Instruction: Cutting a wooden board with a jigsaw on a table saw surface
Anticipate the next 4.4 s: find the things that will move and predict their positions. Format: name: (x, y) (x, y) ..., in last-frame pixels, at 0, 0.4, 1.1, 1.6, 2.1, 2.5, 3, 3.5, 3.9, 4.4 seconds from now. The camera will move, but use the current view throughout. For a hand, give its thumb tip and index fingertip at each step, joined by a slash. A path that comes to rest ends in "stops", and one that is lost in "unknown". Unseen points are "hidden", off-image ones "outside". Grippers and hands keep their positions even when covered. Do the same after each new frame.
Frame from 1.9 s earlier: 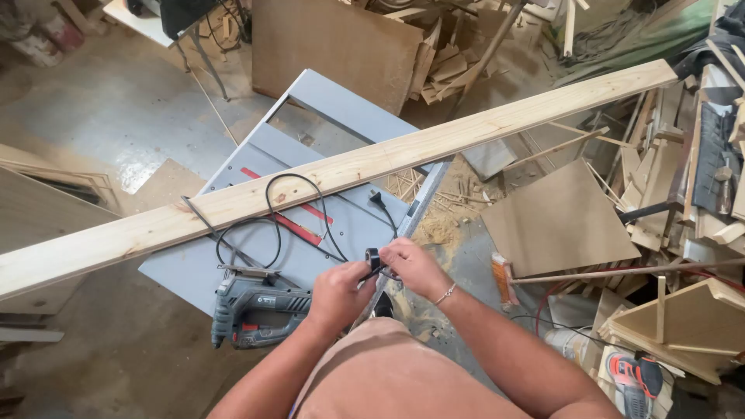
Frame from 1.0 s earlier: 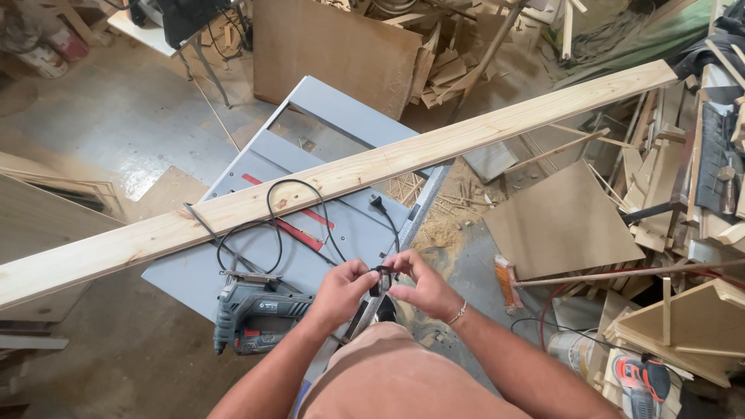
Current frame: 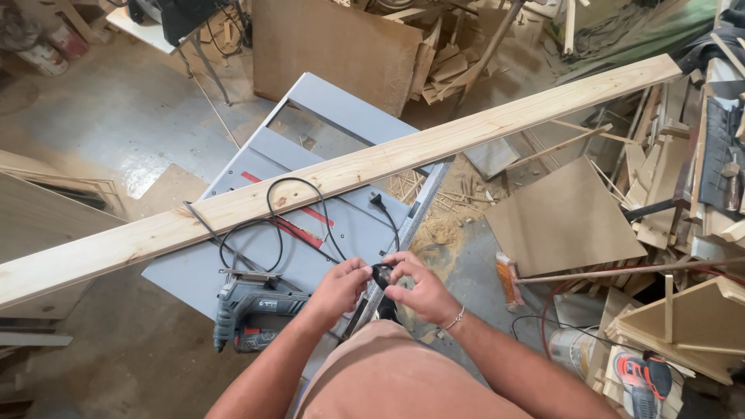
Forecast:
roll of black electrical tape: (381, 277) (378, 262) (384, 276) (377, 260) (389, 268) (387, 282) (381, 260) (386, 278) (387, 266) (387, 261)
left hand: (369, 271)/(370, 278) (382, 280)/(371, 282) (367, 266)/(372, 272) (385, 285)/(374, 290) (377, 269)/(388, 273) (387, 285)/(382, 283) (384, 280)/(377, 285) (378, 272)/(381, 277) (387, 283)/(380, 287) (378, 271)/(378, 270)
right hand: (383, 291)/(390, 284) (391, 250)/(386, 270) (384, 290)/(393, 290) (377, 261)/(380, 271) (396, 263)/(399, 278) (403, 278)/(395, 257) (381, 255)/(384, 263) (394, 293)/(405, 292) (392, 256)/(406, 282) (393, 257)/(389, 275)

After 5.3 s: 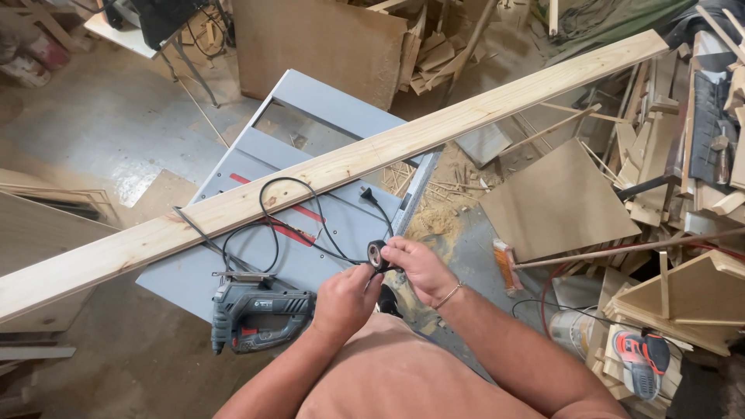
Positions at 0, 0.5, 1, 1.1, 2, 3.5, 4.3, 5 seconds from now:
roll of black electrical tape: (377, 254) (384, 278) (374, 259) (371, 252) (381, 276) (326, 289) (346, 308) (333, 288)
black jigsaw power cord: (327, 234) (326, 234) (330, 234) (329, 233) (329, 231) (307, 253) (302, 260) (309, 254)
left hand: (379, 276)/(370, 279) (377, 270)/(377, 275) (384, 280)/(375, 280) (383, 276)/(370, 281) (376, 271)/(373, 269) (336, 307)/(331, 307) (338, 301)/(347, 296) (337, 304)/(348, 292)
right hand: (378, 248)/(383, 258) (388, 290)/(397, 283) (371, 255)/(378, 270) (372, 253)/(379, 264) (385, 281)/(390, 268) (348, 304)/(354, 313) (345, 292)/(346, 285) (345, 270)/(367, 284)

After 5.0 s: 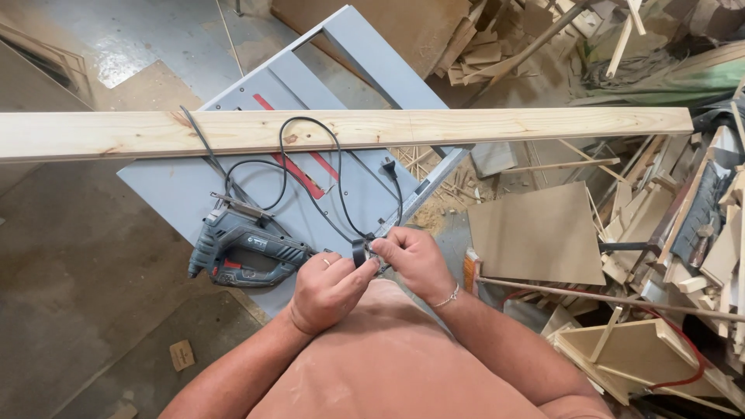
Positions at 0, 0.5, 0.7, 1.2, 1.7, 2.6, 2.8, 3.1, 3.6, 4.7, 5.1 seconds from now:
roll of black electrical tape: (360, 254) (369, 240) (369, 229) (384, 260) (369, 243) (374, 266) (369, 245) (375, 234) (384, 260) (378, 258) (374, 238)
black jigsaw power cord: (346, 212) (346, 207) (348, 192) (355, 198) (357, 200) (353, 203) (356, 201) (358, 198) (359, 201) stops
left hand: (366, 272)/(380, 263) (373, 263)/(370, 254) (371, 254)/(360, 244) (366, 263)/(369, 266) (368, 257)/(348, 264) (366, 256)/(359, 262) (372, 264)/(355, 264) (371, 262)/(358, 265) (362, 244)/(363, 258) (362, 242)/(365, 254) (380, 256)/(362, 267)
right hand: (374, 239)/(391, 260) (371, 240)/(374, 250) (377, 231)/(376, 233) (392, 267)/(402, 266) (389, 227)/(389, 245) (373, 285)/(386, 249) (382, 240)/(391, 260) (369, 235)/(375, 249) (398, 257)/(390, 269) (377, 275)/(390, 261) (387, 233)/(393, 257)

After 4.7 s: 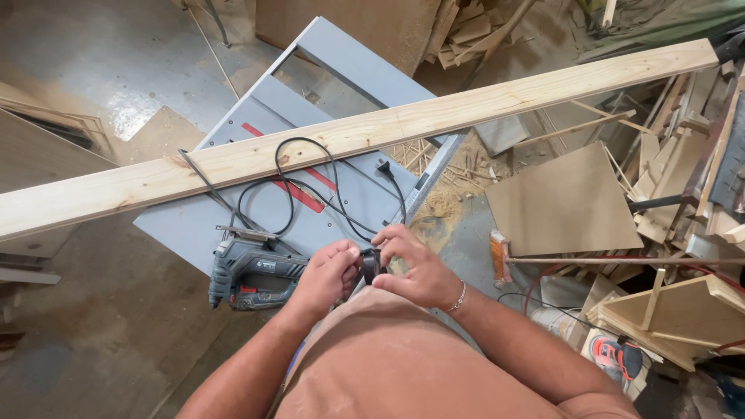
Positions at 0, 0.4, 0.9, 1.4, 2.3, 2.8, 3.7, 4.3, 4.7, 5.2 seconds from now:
roll of black electrical tape: (370, 265) (365, 246) (368, 243) (388, 262) (366, 240) (384, 267) (368, 242) (370, 224) (371, 275) (380, 241)
black jigsaw power cord: (346, 215) (349, 213) (348, 213) (349, 212) (354, 210) (354, 211) (355, 208) (342, 196) stops
left hand: (356, 251)/(361, 263) (374, 263)/(357, 277) (377, 270)/(366, 274) (365, 255)/(378, 256) (371, 262)/(360, 266) (363, 257)/(371, 264) (355, 248)/(371, 272) (375, 220)/(381, 225) (379, 252)/(380, 255) (370, 249)/(345, 246)
right hand: (372, 283)/(383, 267) (376, 239)/(388, 261) (369, 247)/(378, 255) (392, 269)/(395, 270) (366, 230)/(374, 243) (387, 281)/(400, 276) (378, 249)/(374, 244) (386, 240)/(386, 236) (385, 252)/(385, 251) (393, 250)/(392, 253)

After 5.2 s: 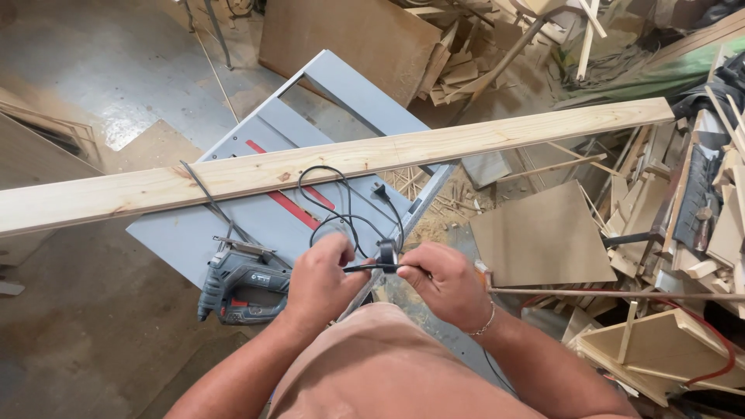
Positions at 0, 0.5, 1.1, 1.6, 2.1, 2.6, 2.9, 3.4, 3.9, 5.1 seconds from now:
roll of black electrical tape: (387, 256) (385, 287) (376, 274) (374, 316) (385, 269) (377, 279) (372, 288) (375, 292) (390, 272) (382, 309)
black jigsaw power cord: (349, 216) (356, 222) (355, 221) (357, 227) (355, 227) (356, 228) (361, 229) (361, 230) (360, 228) (365, 234)
left hand: (372, 265)/(348, 261) (360, 265)/(378, 272) (381, 268)/(383, 277) (374, 294)/(388, 294) (382, 290)/(377, 295) (387, 281)/(387, 292) (376, 277)/(382, 268) (390, 302)/(380, 273) (351, 257)/(358, 276) (379, 297)/(392, 293)
right hand: (399, 265)/(397, 269) (395, 272)/(393, 267) (397, 291)/(396, 287) (393, 285)/(389, 292) (395, 284)/(391, 283) (398, 301)/(392, 292) (399, 281)/(398, 287) (400, 288)/(396, 296) (400, 270)/(398, 266) (400, 277)/(400, 288)

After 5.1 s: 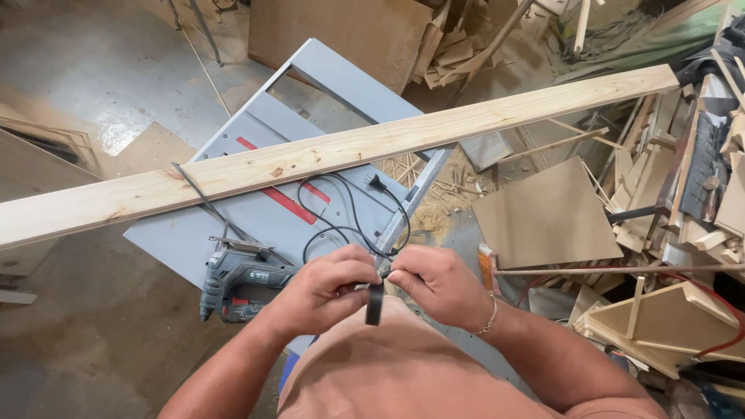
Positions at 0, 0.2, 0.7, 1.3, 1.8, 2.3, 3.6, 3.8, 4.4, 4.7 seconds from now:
roll of black electrical tape: (375, 303) (386, 293) (371, 294) (368, 251) (354, 278) (376, 290) hidden hidden (365, 316) (364, 214)
black jigsaw power cord: (354, 227) (354, 232) (357, 229) (356, 231) (354, 232) (355, 227) (355, 227) (355, 226) (353, 207) (333, 225)
left hand: (371, 290)/(384, 286) (374, 301)/(366, 301) (371, 291)/(370, 278) (364, 276)/(384, 292) (364, 264)/(370, 269) (367, 286)/(362, 270) (364, 280)/(361, 299) (362, 276)/(362, 296) (350, 287)/(343, 295) (363, 269)/(345, 274)
right hand: (391, 269)/(392, 280) (393, 270)/(397, 275) (382, 275)/(380, 273) (384, 274)/(383, 278) (383, 270)/(379, 278) (366, 267)/(369, 266) (352, 285)/(380, 305) (356, 285)/(383, 303) (351, 328)/(388, 327) (355, 231)/(359, 229)

